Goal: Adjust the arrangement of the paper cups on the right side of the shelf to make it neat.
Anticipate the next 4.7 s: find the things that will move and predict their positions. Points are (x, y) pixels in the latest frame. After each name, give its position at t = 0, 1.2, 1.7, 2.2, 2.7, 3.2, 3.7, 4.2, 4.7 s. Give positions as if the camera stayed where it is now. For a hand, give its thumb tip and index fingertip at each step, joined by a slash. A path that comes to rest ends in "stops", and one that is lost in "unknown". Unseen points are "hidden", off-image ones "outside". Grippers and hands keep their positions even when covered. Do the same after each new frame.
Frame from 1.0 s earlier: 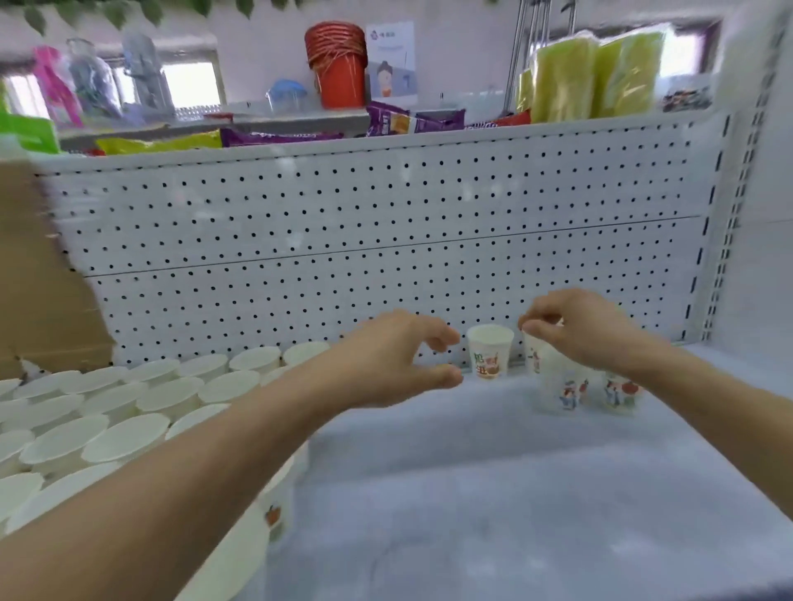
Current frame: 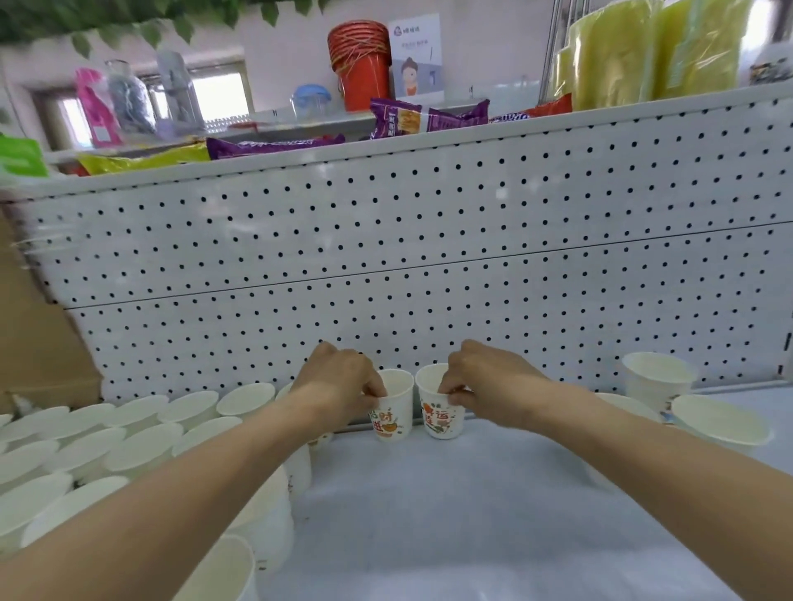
white paper cup with orange print: (392, 404) (357, 394) stops
white paper cup with orange print: (440, 401) (414, 394) stops
white paper cup with colorful print: (618, 427) (618, 427) (518, 466) (356, 452) (349, 453) (352, 459) (346, 448) (341, 437) (341, 437)
white paper cup with colorful print: (720, 430) (720, 430) (617, 453) (418, 450) (409, 444) (409, 444) (409, 444) (409, 444) (421, 468)
white paper cup with colorful print: (657, 382) (657, 382) (657, 382) (657, 382) (657, 382) (634, 388) (337, 512) (314, 539) (335, 543)
left hand: (381, 389)/(390, 388) (644, 432)/(588, 355) (558, 459)/(531, 387) (381, 450)/(364, 381) (372, 453)/(358, 387) (384, 426)/(371, 415) (280, 531)/(292, 457) (263, 560)/(283, 479) (326, 510)/(345, 509)
right hand: (449, 390)/(450, 396) (655, 403)/(648, 347) (595, 442)/(597, 369) (392, 448)/(410, 379) (427, 419)/(444, 369) (656, 383)/(653, 376) (365, 488)/(356, 489) (396, 470)/(365, 439) (434, 468)/(433, 475)

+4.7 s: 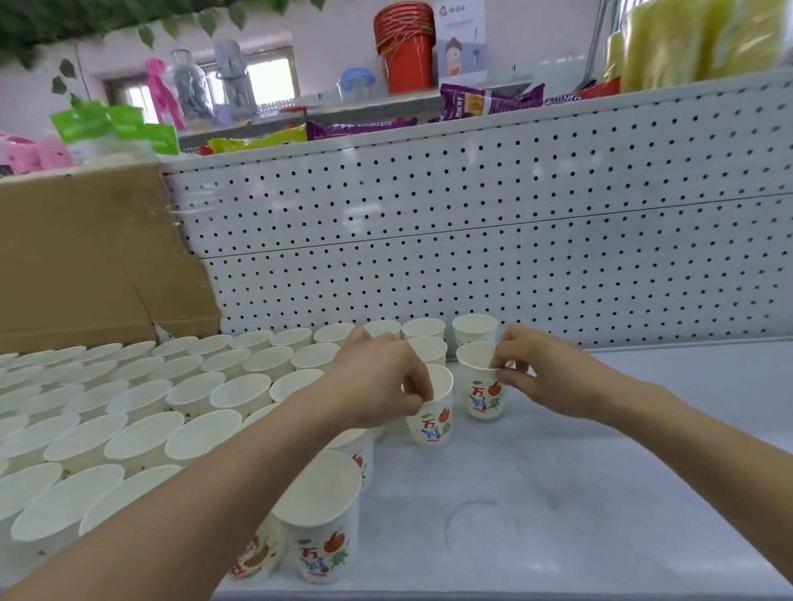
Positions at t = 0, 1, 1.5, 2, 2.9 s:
white paper cup with orange print: (475, 331) (475, 331) (464, 344) (430, 357) (394, 544)
white paper cup with colorful print: (482, 380) (416, 466) (404, 466) stops
white paper cup with colorful print: (431, 406) (413, 392) stops
left hand: (423, 388)/(434, 390) (396, 402)/(402, 386) (369, 454)/(375, 402) (352, 548)/(343, 518) (333, 559)/(331, 537)
right hand: (497, 371)/(495, 378) (441, 467)/(427, 458) (479, 345)/(473, 340) (462, 362)/(457, 364) (405, 555)/(402, 552)

